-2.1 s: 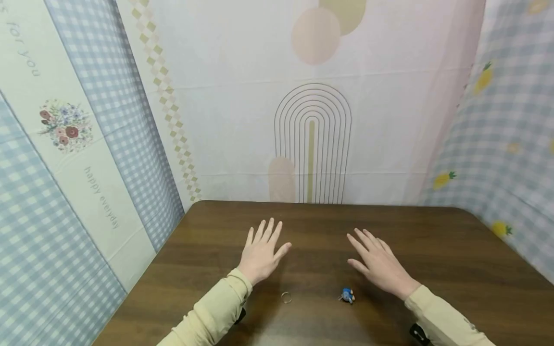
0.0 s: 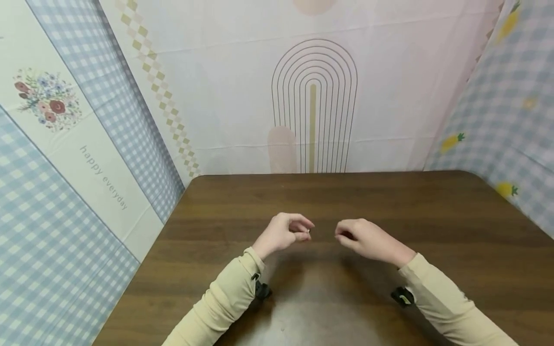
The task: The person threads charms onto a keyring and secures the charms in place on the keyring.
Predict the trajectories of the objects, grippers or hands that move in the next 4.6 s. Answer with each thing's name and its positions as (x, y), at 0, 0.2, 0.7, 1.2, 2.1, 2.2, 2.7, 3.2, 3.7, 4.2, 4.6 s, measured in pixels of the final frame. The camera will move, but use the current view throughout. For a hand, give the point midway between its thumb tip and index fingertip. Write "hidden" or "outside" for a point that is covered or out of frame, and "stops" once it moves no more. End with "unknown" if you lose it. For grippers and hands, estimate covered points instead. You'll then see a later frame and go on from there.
metal keyring: (306, 232) (311, 217) (320, 211) (321, 210) (320, 213) (321, 211) (322, 208) (322, 205) (322, 207) (324, 212) (323, 212)
left hand: (314, 233) (317, 218) (323, 213) (324, 212) (321, 215) (321, 212) (321, 210) (319, 203) (321, 203) (324, 206) (321, 202)
right hand: (339, 237) (331, 223) (332, 211) (331, 209) (327, 215) (326, 217) (325, 218) (327, 209) (329, 207) (330, 211) (332, 211)

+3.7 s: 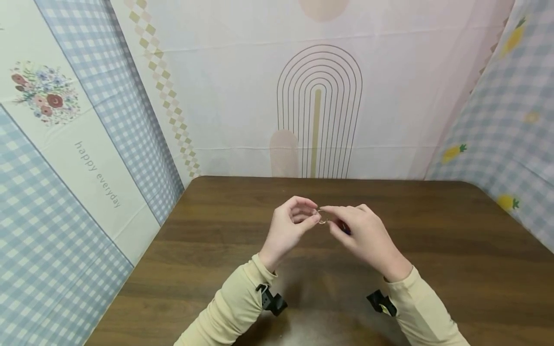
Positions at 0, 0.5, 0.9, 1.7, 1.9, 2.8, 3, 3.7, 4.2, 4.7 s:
metal keyring: (321, 216) (323, 221) (323, 221) (317, 229) (317, 229) (320, 227) (319, 230) (317, 230) (318, 225) (322, 229)
right hand: (329, 217) (330, 221) (332, 221) (328, 229) (326, 228) (327, 228) stops

